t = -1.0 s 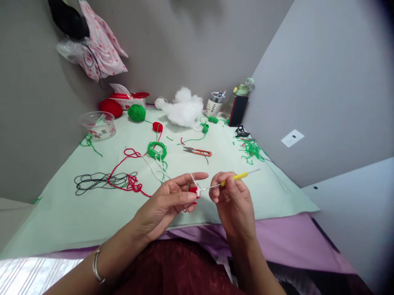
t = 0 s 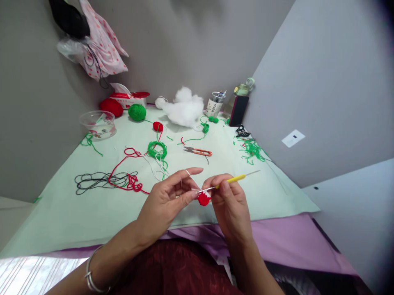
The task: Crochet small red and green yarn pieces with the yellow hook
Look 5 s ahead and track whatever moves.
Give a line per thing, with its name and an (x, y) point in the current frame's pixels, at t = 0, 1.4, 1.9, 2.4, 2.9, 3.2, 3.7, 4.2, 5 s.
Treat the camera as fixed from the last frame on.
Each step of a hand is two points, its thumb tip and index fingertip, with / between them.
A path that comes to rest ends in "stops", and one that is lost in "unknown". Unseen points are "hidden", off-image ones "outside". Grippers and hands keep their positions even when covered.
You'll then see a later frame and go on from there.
yellow crochet hook: (231, 180) (242, 189) (242, 193) (239, 182) (247, 201) (246, 197) (240, 235) (249, 204) (232, 191)
small red and white crochet piece: (204, 198) (201, 195) (201, 196) (197, 197) (195, 195) (194, 195) (197, 194) (192, 193) (197, 193)
right hand: (224, 179)/(214, 186) (223, 185)/(213, 188) (220, 189)/(211, 190) (226, 183)/(216, 188) (222, 196)/(211, 197) (223, 194)/(212, 196) (208, 211)/(200, 200) (220, 196)/(210, 192) (211, 185)/(202, 184)

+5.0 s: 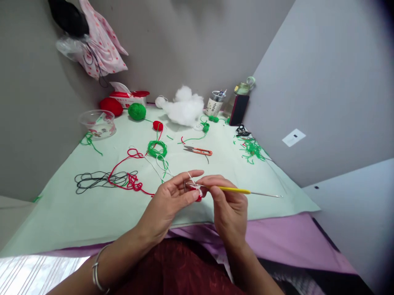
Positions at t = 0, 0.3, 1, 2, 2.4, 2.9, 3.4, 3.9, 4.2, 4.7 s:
yellow crochet hook: (233, 190) (235, 188) (228, 178) (212, 223) (234, 190) (232, 190) (236, 179) (233, 210) (235, 189) (229, 188)
small red and white crochet piece: (197, 193) (198, 192) (195, 188) (191, 185) (194, 188) stops
right hand: (211, 184)/(202, 184) (215, 185)/(204, 185) (220, 176)/(213, 179) (203, 196)/(192, 190) (207, 186)/(198, 183) (211, 183)/(203, 182) (223, 179)/(212, 183) (209, 194)/(199, 188) (210, 184)/(199, 182) (212, 182)/(203, 182)

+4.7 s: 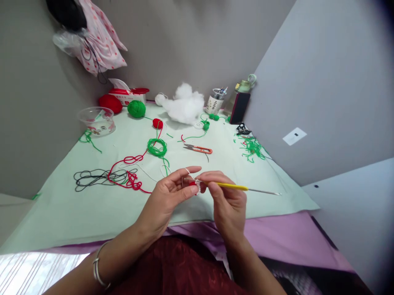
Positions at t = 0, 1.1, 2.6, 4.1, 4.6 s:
yellow crochet hook: (230, 186) (237, 178) (229, 182) (173, 130) (177, 135)
small red and white crochet piece: (195, 187) (195, 191) (196, 187) (159, 140) (163, 144)
orange thread snips: (199, 149) (199, 149) (199, 149) (193, 144) (179, 148)
left hand: (201, 184)/(200, 167) (201, 189)/(203, 173) (203, 185)/(201, 177) (165, 140)/(158, 138) (166, 141)/(161, 141)
right hand: (213, 180)/(203, 180) (225, 177)/(214, 182) (210, 179)/(201, 179) (195, 143)/(191, 152) (183, 147)/(177, 158)

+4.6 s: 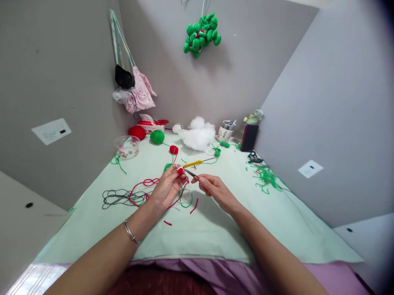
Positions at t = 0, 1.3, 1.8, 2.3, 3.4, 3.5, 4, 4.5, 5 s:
yellow crochet hook: (193, 164) (193, 164) (191, 169) (188, 174) (191, 186) (192, 187) (194, 184) (220, 196) (226, 202)
small red and white crochet piece: (181, 171) (182, 171) (182, 171) (180, 170) (180, 174) (180, 174) (180, 175) (198, 193) (204, 203)
orange thread snips: (196, 176) (195, 173) (205, 174) (208, 167) (192, 180) (192, 180) (199, 169) (211, 188) (211, 188)
left hand: (184, 168)/(179, 168) (188, 168)/(181, 165) (187, 167)/(181, 167) (185, 168)/(177, 169) (182, 175)/(175, 176) (182, 176)/(175, 177) (184, 174)/(177, 175) (205, 192)/(200, 186) (209, 198)/(207, 184)
right hand: (199, 175)/(192, 185) (185, 177)/(185, 172) (194, 173)/(193, 176) (200, 168)/(196, 171) (192, 177)/(193, 192) (192, 177)/(191, 190) (200, 168)/(193, 179) (211, 186)/(199, 188) (206, 200)/(209, 199)

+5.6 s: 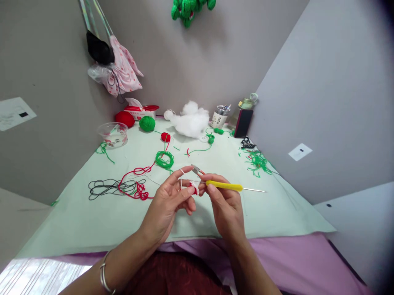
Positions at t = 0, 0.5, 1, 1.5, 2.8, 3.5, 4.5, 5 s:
yellow crochet hook: (225, 186) (230, 193) (239, 183) (213, 234) (247, 196) (243, 205) (235, 185) (248, 208)
small red and white crochet piece: (191, 188) (195, 189) (197, 194) (200, 193) (201, 197) (203, 197) (194, 201) (192, 197)
left hand: (198, 185)/(193, 167) (203, 190)/(198, 167) (202, 189)/(202, 172) (207, 191)/(205, 173) (208, 191)/(206, 175) (208, 194)/(203, 172) (203, 195)/(197, 171) (201, 195)/(199, 179)
right hand: (209, 185)/(202, 179) (209, 187)/(203, 184) (224, 182)/(214, 190) (204, 203)/(195, 196) (224, 192)/(215, 192) (218, 196)/(211, 191) (226, 184)/(214, 192) (215, 200)/(205, 196)

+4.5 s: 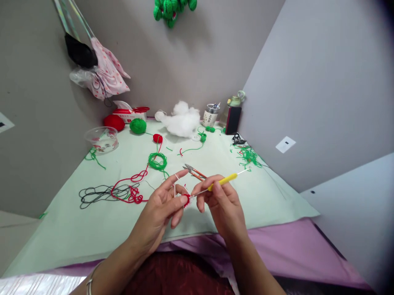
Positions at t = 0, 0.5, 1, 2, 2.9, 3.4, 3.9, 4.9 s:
yellow crochet hook: (223, 181) (235, 202) (221, 211) (221, 184) (227, 192) (235, 192) (232, 191) (228, 193)
small red and white crochet piece: (186, 200) (184, 196) (188, 199) (189, 198) (188, 194) (185, 191) (188, 197) (186, 195)
left hand: (193, 193)/(188, 170) (191, 194)/(191, 177) (194, 191)/(195, 180) (193, 191)/(194, 179) (193, 190)/(193, 176) stops
right hand: (215, 180)/(204, 189) (205, 197)/(195, 194) (200, 199)/(191, 196) (210, 183)/(203, 188) (208, 189)/(198, 191) (212, 189)/(202, 189) (212, 190)/(200, 192) (208, 189)/(199, 190)

